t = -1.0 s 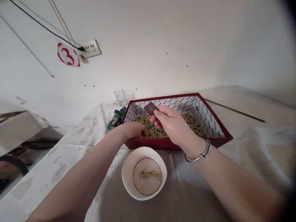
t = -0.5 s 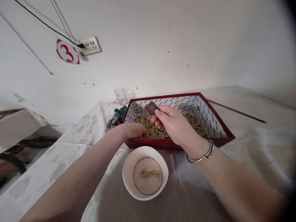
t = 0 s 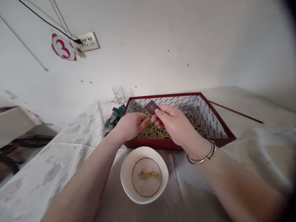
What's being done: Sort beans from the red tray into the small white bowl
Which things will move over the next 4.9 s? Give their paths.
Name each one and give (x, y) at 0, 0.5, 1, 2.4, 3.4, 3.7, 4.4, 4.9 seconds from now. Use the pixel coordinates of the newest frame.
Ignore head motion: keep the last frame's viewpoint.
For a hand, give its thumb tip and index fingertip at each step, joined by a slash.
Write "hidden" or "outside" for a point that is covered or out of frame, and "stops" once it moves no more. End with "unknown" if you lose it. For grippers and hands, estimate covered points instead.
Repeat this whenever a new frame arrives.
small brown sandpaper piece: (151, 108) (149, 111) (150, 112) (150, 112) (148, 113) stops
left hand: (148, 119)/(143, 127) (138, 113)/(141, 107) (145, 119)/(151, 111) (144, 117)/(145, 115) stops
right hand: (155, 111)/(153, 119) (153, 114)/(151, 122) (151, 115)/(150, 123) (150, 117)/(151, 126) (150, 119)/(151, 129) stops

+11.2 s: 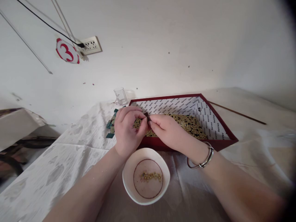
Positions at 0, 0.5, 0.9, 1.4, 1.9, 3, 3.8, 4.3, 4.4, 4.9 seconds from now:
small brown sandpaper piece: (147, 116) (147, 117) (148, 116) (147, 116) (148, 116) (156, 112) (155, 111) (149, 115) stops
left hand: (144, 119)/(144, 118) (144, 118)/(145, 116) (145, 120)/(146, 119) (145, 121)/(146, 119) (144, 120)/(146, 120) (146, 153)/(148, 155) (146, 127)/(146, 133) (148, 136)/(145, 133) (147, 137)/(145, 134) (149, 133)/(144, 135)
right hand: (150, 122)/(157, 129) (150, 122)/(157, 130) (150, 122)/(157, 130) (150, 122)/(156, 130) (152, 122)/(156, 129) (159, 115)/(156, 122) (159, 115)/(156, 122) (153, 119)/(152, 127) stops

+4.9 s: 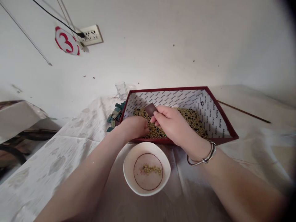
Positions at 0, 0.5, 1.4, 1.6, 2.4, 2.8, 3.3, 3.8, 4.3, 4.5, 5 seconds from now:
small brown sandpaper piece: (151, 110) (154, 108) (154, 104) (152, 108) (149, 110) (148, 109) (147, 110) (147, 111) (146, 111) (147, 111) (147, 114)
red tray of beans: (177, 115) (167, 112) (172, 115) stops
left hand: (150, 128)/(145, 130) (145, 112)/(142, 118) (142, 116)/(138, 121) (144, 112)/(142, 114) (145, 115)/(149, 110) (145, 115)/(146, 114) (143, 114)/(144, 114) (144, 115)/(145, 114) (144, 115)/(145, 114) (144, 116)/(145, 115) (142, 113)/(145, 111)
right hand: (155, 113)/(152, 121) (158, 112)/(155, 118) (159, 108)/(157, 116) (157, 111)/(157, 119) (151, 116)/(154, 124) (152, 116)/(156, 124) (151, 116)/(155, 123) (151, 117)/(154, 125) (151, 119)/(155, 126) stops

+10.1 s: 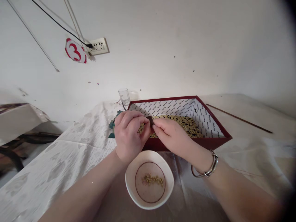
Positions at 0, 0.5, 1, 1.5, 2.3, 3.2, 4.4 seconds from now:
small brown sandpaper piece: (150, 120) (154, 115) stops
left hand: (146, 123)/(148, 122) (147, 141)/(150, 144) (147, 129)/(145, 133) (146, 137)/(144, 137) unknown
right hand: (154, 127)/(160, 134) (160, 121)/(159, 130) (160, 120)/(158, 129) (159, 120)/(156, 129) (159, 121)/(155, 130) (158, 121)/(156, 129) (157, 122)/(158, 131)

